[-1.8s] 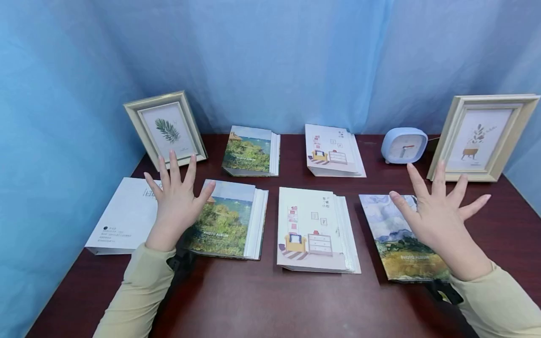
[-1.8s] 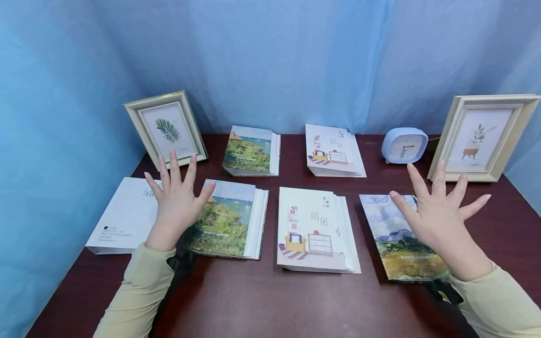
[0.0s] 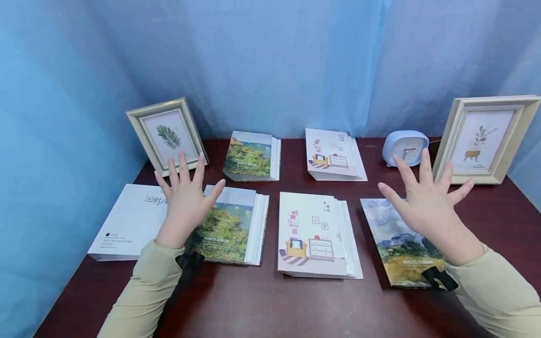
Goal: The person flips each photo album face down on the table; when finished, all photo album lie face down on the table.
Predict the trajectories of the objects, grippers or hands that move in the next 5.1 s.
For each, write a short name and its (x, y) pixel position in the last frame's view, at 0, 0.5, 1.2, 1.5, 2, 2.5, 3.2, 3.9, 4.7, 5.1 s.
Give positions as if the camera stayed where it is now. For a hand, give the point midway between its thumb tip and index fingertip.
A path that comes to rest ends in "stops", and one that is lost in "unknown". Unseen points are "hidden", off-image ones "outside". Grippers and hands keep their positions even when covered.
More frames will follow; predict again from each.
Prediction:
small white photo album with room illustration: (334, 155) (334, 155) (334, 155) (334, 155) (334, 155) (334, 155) (332, 154) (332, 155) (325, 152) (318, 147)
right hand: (391, 169) (381, 156) (359, 141) (354, 144) (337, 154) (336, 161) (339, 163) (339, 165) (331, 162) (322, 158)

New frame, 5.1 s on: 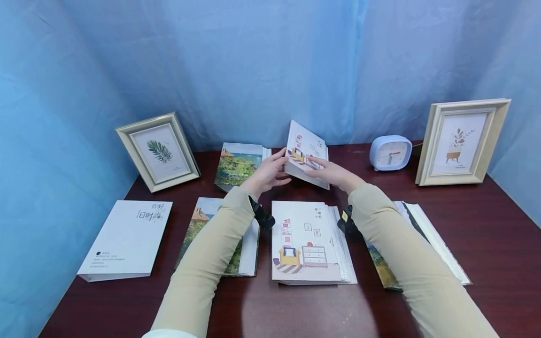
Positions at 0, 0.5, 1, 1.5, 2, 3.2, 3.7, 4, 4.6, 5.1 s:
small white photo album with room illustration: (308, 154) (304, 152) (305, 149) (308, 147) (310, 154) (315, 163) (319, 164) stops
left hand: (292, 152) (293, 146) (300, 143) (306, 145) (310, 159) (292, 169) stops
right hand: (312, 164) (309, 156) (309, 149) (317, 138) (321, 152) (341, 169) (345, 171) (346, 172) stops

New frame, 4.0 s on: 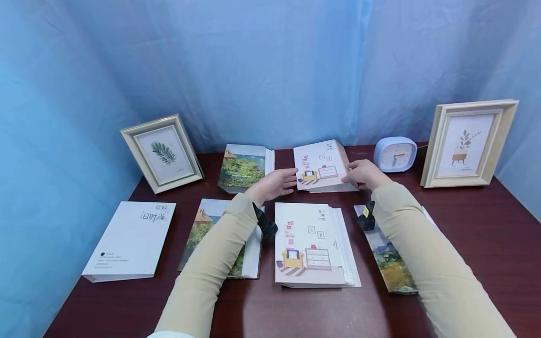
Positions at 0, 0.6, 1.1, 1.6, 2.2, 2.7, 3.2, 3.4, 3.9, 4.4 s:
left hand: (301, 170) (302, 170) (299, 169) (287, 167) (250, 163) (218, 166) (213, 172) (215, 174) unknown
right hand: (349, 174) (352, 176) (354, 174) (351, 169) (336, 161) (307, 160) (287, 161) (280, 164) (267, 173) unknown

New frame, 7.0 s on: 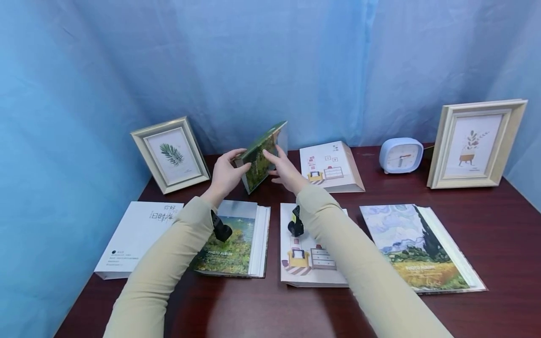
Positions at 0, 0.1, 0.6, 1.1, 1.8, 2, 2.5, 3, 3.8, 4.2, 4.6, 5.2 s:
small green seaside-painting photo album: (260, 158) (261, 158) (263, 159) (262, 159) (258, 167) (257, 168) (257, 171) (258, 171) (257, 176) (257, 175) (255, 171) (255, 171)
left hand: (253, 156) (255, 157) (259, 161) (260, 162) (254, 170) (251, 175) (245, 183) (247, 185) (247, 187) (247, 186) (245, 181) (243, 180)
right hand: (275, 148) (277, 146) (278, 143) (276, 142) (274, 159) (272, 162) (273, 166) stops

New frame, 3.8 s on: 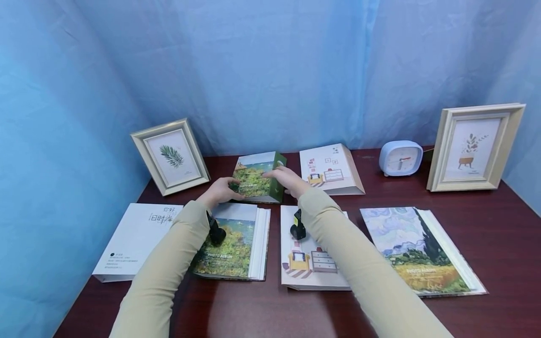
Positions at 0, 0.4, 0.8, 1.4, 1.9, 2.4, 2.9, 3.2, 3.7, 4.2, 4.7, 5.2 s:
left hand: (248, 189) (247, 188) (245, 183) (243, 181) (240, 179) (249, 176) (242, 187) (224, 195) (210, 204) (210, 216) (214, 224) (214, 221)
right hand: (274, 171) (274, 171) (274, 167) (273, 168) (272, 170) (276, 175) (267, 191) (258, 203) (249, 217) (246, 226) (243, 230) (240, 227)

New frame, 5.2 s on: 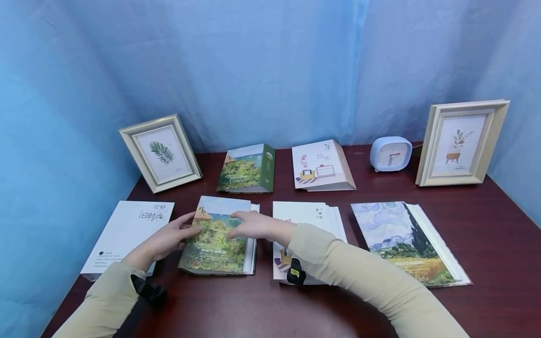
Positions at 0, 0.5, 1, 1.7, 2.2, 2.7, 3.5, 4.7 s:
large green seaside-painting photo album: (219, 236) (218, 231) (212, 226) (205, 224) (215, 222) (233, 229) (227, 242) (226, 236)
left hand: (206, 218) (204, 211) (200, 206) (197, 198) (207, 193) (222, 198) (209, 220) (206, 209)
right hand: (232, 224) (232, 214) (230, 211) (225, 208) (231, 191) (236, 190) (244, 208) (248, 212)

